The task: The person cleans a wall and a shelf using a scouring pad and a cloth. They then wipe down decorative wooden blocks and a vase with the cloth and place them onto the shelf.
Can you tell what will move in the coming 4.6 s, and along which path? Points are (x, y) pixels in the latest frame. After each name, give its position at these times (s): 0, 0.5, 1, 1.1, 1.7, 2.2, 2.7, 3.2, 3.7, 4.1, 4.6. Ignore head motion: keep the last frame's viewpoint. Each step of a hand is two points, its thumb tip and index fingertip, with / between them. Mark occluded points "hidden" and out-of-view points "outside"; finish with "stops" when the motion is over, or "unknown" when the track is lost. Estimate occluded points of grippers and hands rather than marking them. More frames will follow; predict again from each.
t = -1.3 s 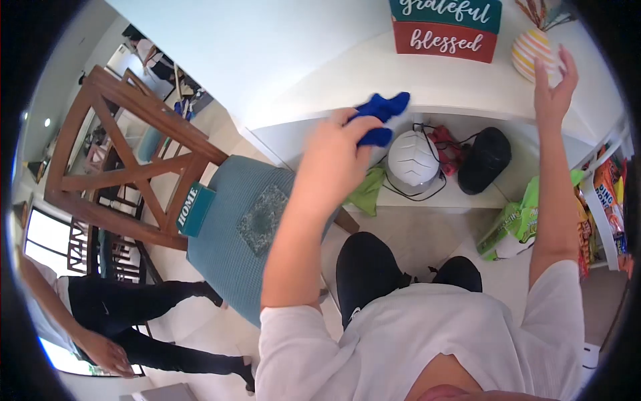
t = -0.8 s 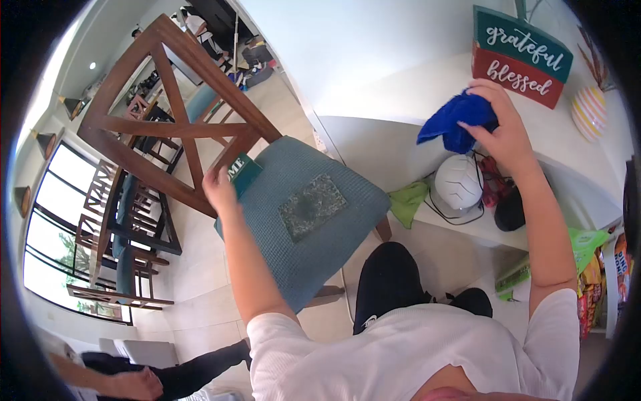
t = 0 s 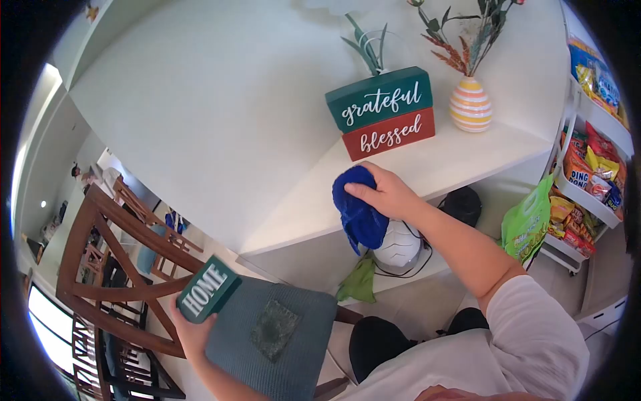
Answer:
blue cloth: (360, 209) (470, 101) (368, 169) (391, 162) (370, 178) (463, 128) (419, 119) (397, 151) (371, 158) (444, 150) (446, 149)
green wooden HOME block: (208, 290) (386, 162) (399, 161) (379, 170) (395, 168) (400, 168) (386, 163) (378, 166) (389, 158) (389, 161) (386, 163)
left hand: (214, 318)/(177, 294) (376, 191)/(337, 153) (382, 197)/(357, 155) (384, 196)/(354, 157) (372, 187)/(351, 155) (384, 195)/(362, 157) (379, 186)/(358, 162) (382, 189)/(353, 169) (380, 188)/(352, 168) (377, 176)/(348, 148) (358, 165)/(341, 147)
right hand: (348, 189)/(349, 175) (481, 89)/(477, 80) (357, 186)/(353, 172) (386, 169)/(382, 157) (368, 180)/(359, 165) (461, 134)/(466, 101) (416, 132)/(420, 90) (397, 153)/(391, 141) (369, 172)/(358, 157) (447, 153)/(443, 136) (449, 149)/(445, 129)

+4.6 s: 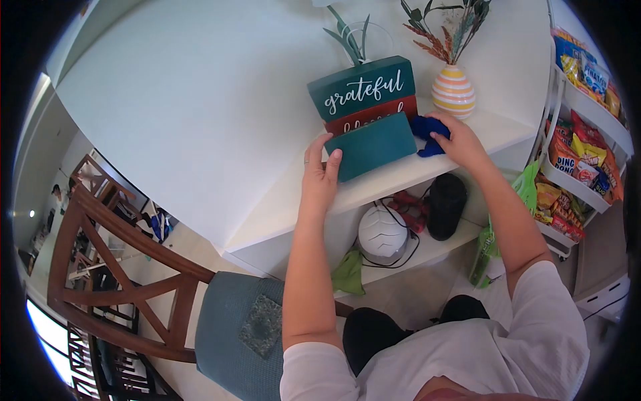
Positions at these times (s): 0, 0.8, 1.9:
blue cloth: (430, 135) (383, 133) (398, 120)
left hand: (342, 152)/(325, 136) (358, 176)/(325, 139) (361, 178)/(339, 147)
right hand: (433, 135)/(428, 115) (377, 167)/(360, 146) (399, 117)/(401, 91)

